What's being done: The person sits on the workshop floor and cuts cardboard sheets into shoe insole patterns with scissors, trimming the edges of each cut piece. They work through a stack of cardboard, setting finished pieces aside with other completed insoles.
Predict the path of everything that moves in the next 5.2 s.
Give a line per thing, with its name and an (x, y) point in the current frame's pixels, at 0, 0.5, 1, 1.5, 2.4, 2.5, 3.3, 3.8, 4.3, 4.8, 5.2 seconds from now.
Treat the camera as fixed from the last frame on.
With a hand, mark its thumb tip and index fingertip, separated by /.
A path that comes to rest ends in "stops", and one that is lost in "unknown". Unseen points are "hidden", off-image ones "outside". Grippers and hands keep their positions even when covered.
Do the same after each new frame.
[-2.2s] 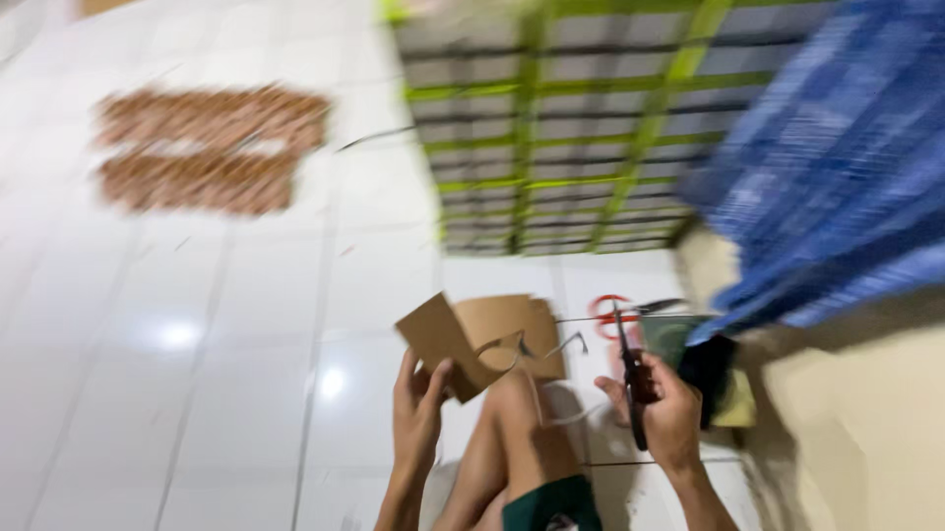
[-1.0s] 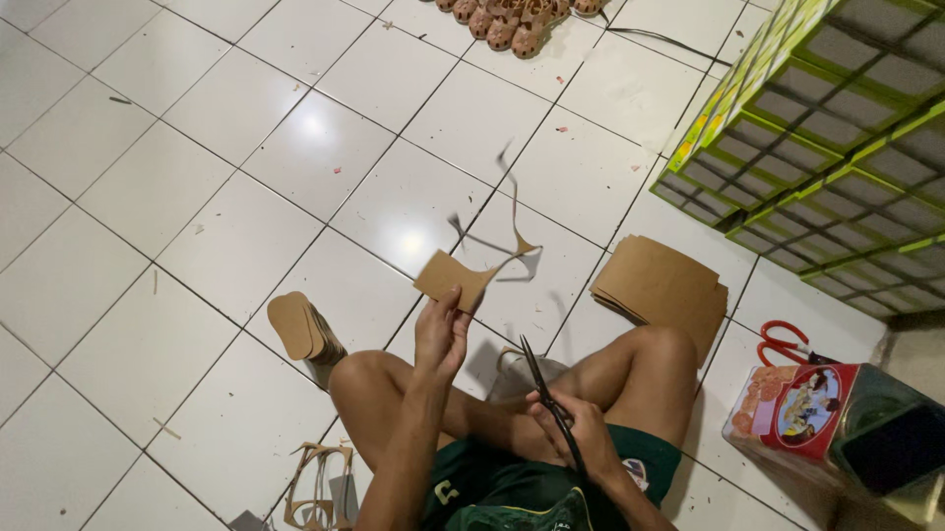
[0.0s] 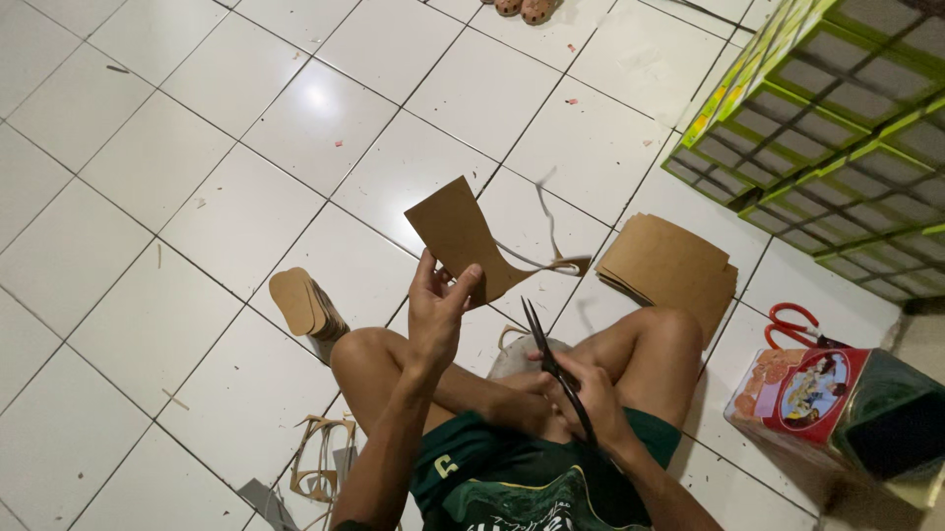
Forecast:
brown cardboard insole piece: (459, 240) (476, 259) (484, 263) (501, 278) (508, 283) (518, 295) (520, 303) (517, 307) (528, 320) (528, 318) (535, 338)
black scissors: (551, 364) (545, 349) (553, 354) (557, 350) (565, 354) (571, 358) (573, 368) (567, 355) (574, 362) (574, 360) (575, 351)
left hand: (474, 268)/(463, 240) (489, 289)/(475, 251) (498, 292)/(487, 257) (508, 300)/(498, 275) (512, 293)/(503, 261) (523, 303)/(512, 267) (519, 288)/(508, 263) (512, 283)/(507, 262) (523, 303)/(516, 277) (521, 295)/(515, 266) (532, 313)/(527, 284)
right hand: (539, 377)/(533, 355) (527, 364)/(524, 336) (535, 363)/(540, 359) (537, 361)/(542, 360) (550, 362)/(547, 355) (550, 364)/(552, 355) (554, 368)/(552, 368) (554, 365)/(546, 349) (562, 362)/(553, 350) (550, 370)/(549, 351) (553, 361)/(550, 335)

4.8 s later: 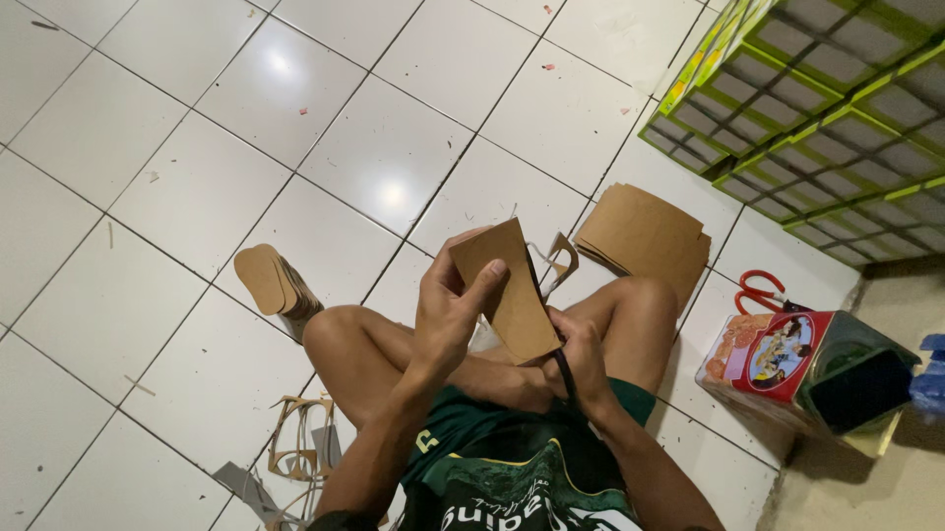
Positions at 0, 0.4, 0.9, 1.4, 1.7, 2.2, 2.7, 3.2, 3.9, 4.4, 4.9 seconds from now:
brown cardboard insole piece: (506, 291) (514, 310) (517, 319) (519, 326) (515, 327) (509, 326) (505, 322) (499, 329) (489, 279) (475, 279) (470, 276)
black scissors: (554, 332) (554, 323) (555, 321) (556, 318) (554, 318) (554, 316) (555, 317) (551, 311) (548, 293) (535, 285) (540, 291)
left hand: (500, 267)/(493, 237) (511, 285)/(505, 255) (517, 292)/(513, 263) (523, 300)/(520, 270) (523, 300)/(511, 240) (522, 301)/(500, 227) (516, 291)/(502, 230) (518, 290)/(512, 237) (526, 295)/(485, 233) (506, 267)/(478, 225) (504, 268)/(484, 220)
right hand: (530, 342)/(528, 324) (532, 333)/(529, 308) (535, 329)/(529, 309) (541, 325)/(538, 312) (544, 330)/(543, 316) (539, 327)/(542, 327) (543, 331)/(540, 323) (539, 326)/(535, 308) (531, 304)/(528, 294) (518, 294)/(519, 296) (523, 303)/(520, 292)

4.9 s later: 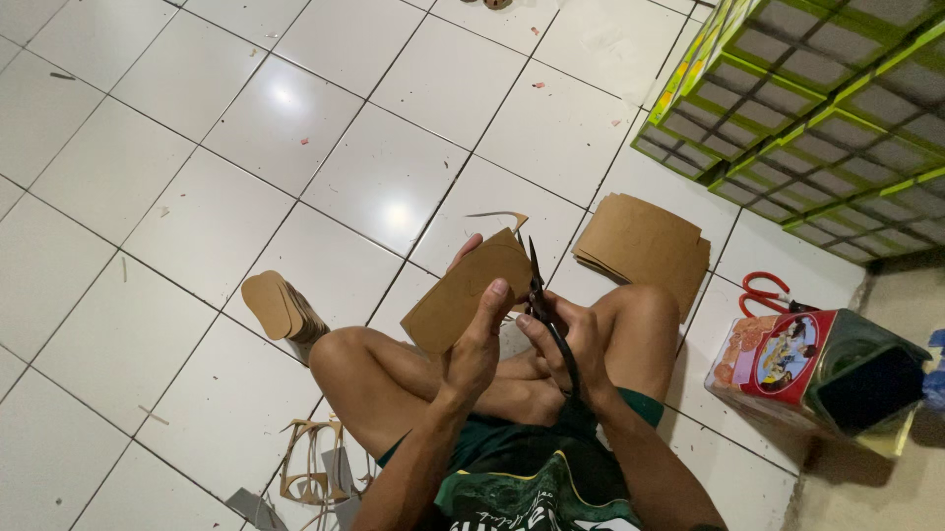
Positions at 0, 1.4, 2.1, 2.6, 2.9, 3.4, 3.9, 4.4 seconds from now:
brown cardboard insole piece: (468, 292) (462, 280) (463, 278) (463, 268) (472, 269) (470, 268) (471, 262) (473, 254)
left hand: (500, 283)/(479, 237) (489, 282)/(490, 274) (490, 282)/(495, 277) (492, 279)/(491, 272) (497, 281)/(493, 286) (493, 283)/(497, 281) (493, 283)/(494, 277) (483, 268)/(476, 247)
right hand: (522, 316)/(519, 305) (527, 326)/(526, 323) stops

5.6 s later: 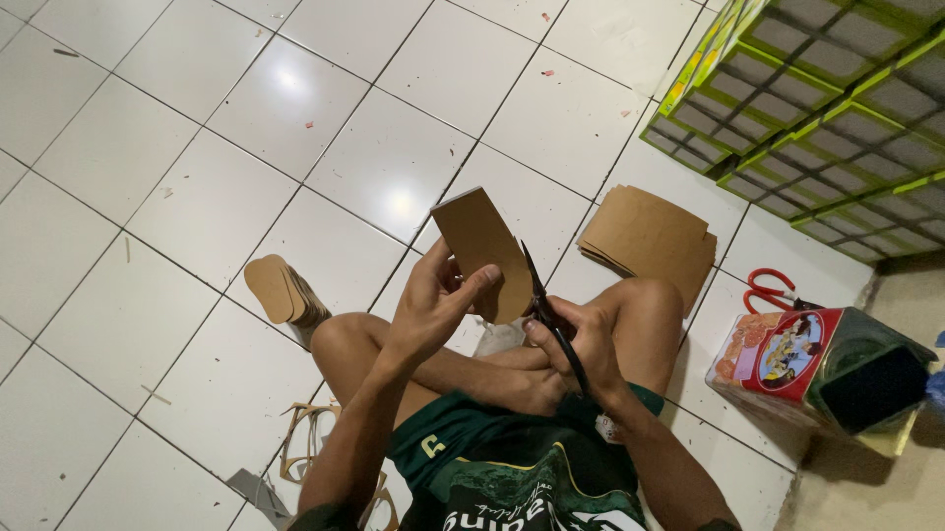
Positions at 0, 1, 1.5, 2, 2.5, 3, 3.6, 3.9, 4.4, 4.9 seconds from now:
brown cardboard insole piece: (484, 254) (497, 269) (487, 261) (507, 287) (513, 293) (521, 311) (524, 326) (526, 329) (523, 333) (509, 327)
black scissors: (543, 308) (549, 315) (543, 322) (551, 318) (556, 327) (556, 317) stops
left hand: (493, 269)/(489, 241) (500, 269)/(495, 238) (487, 248)/(485, 227) (504, 269)/(502, 245) (511, 278)/(510, 251) (515, 279)/(513, 249) (522, 290)/(524, 262) (527, 296)/(527, 257) (529, 301)/(519, 248) (524, 300)/(497, 267)
right hand: (527, 325)/(529, 320) (533, 328)/(534, 325) (532, 334)/(525, 317) (538, 323)/(526, 287) (552, 332)/(534, 318) (544, 320)/(532, 300) (543, 321)/(534, 301) (546, 323)/(536, 308) (549, 327)/(538, 308) (544, 325)/(542, 318)

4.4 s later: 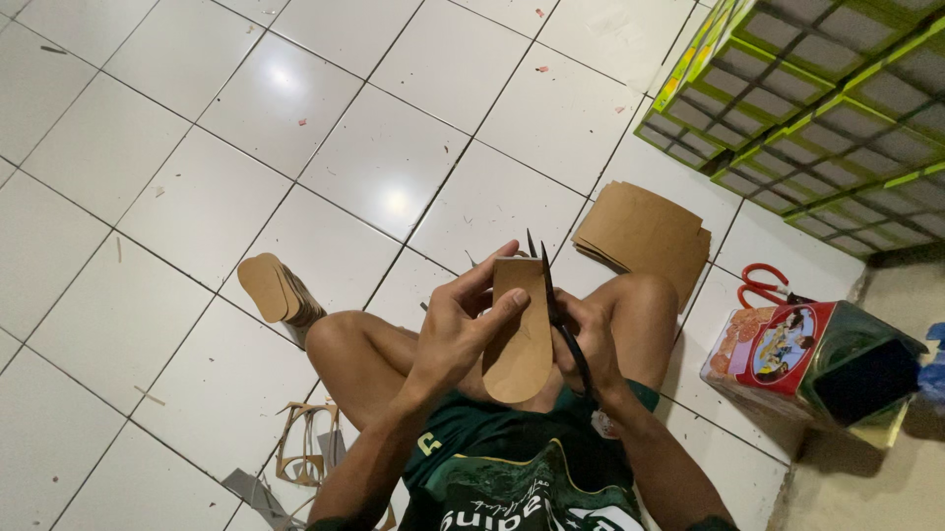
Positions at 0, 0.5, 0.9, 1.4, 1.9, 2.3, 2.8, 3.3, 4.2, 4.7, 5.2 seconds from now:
brown cardboard insole piece: (518, 329) (505, 323) (499, 322) (496, 296) (462, 274) (470, 285) (465, 283) (462, 276) stops
black scissors: (555, 314) (550, 309) (552, 309) (559, 302) (527, 284) (532, 280) (537, 285) (542, 291) stops
left hand: (524, 297)/(514, 244) (519, 297)/(492, 263) (519, 295)/(497, 260) (482, 254)/(483, 217) (488, 259)/(468, 228) (501, 272)/(476, 241) (498, 274)/(481, 236) (496, 271)/(488, 230) (496, 271)/(482, 241) (496, 272)/(489, 242) (500, 276)/(500, 252)
right hand: (545, 323)/(533, 305) (540, 321)/(538, 315) (541, 325)/(536, 314) (542, 313)/(535, 304) (514, 298)/(512, 287) (518, 293)/(512, 288) (524, 303)/(520, 291) stops

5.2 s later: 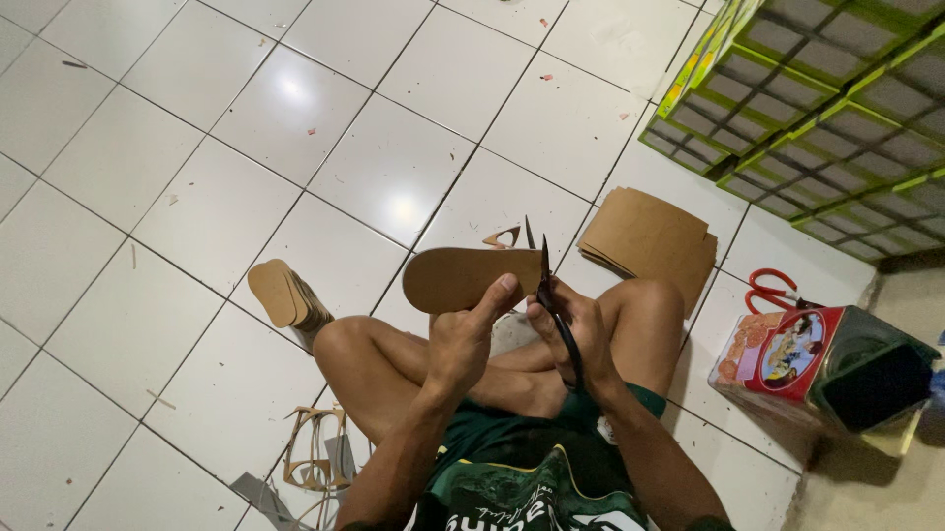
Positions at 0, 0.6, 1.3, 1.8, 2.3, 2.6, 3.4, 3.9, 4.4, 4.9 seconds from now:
brown cardboard insole piece: (471, 279) (467, 268) (470, 249) (470, 240) (473, 234) (473, 235) (476, 239) (455, 239) (469, 271) (476, 281)
black scissors: (546, 296) (545, 298) (549, 303) (552, 310) (554, 316) (554, 318) (559, 326) (578, 307) (596, 291) (609, 269)
left hand: (504, 280)/(504, 257) (502, 279)/(501, 252) (507, 275)/(499, 247) (510, 279)/(501, 244) (506, 276)/(496, 256) (503, 275)/(495, 252) (502, 281)/(493, 256) (487, 260)/(487, 247) (500, 283)/(492, 241) (508, 303)/(509, 284)
right hand: (529, 309)/(526, 297) (533, 318)/(536, 313) (537, 321)/(531, 308) (536, 328)/(533, 320) (536, 333)/(535, 322) (535, 335)/(537, 327) (540, 341)/(542, 340) (565, 326)/(551, 313) (555, 311)/(556, 285) (571, 279)/(579, 258)

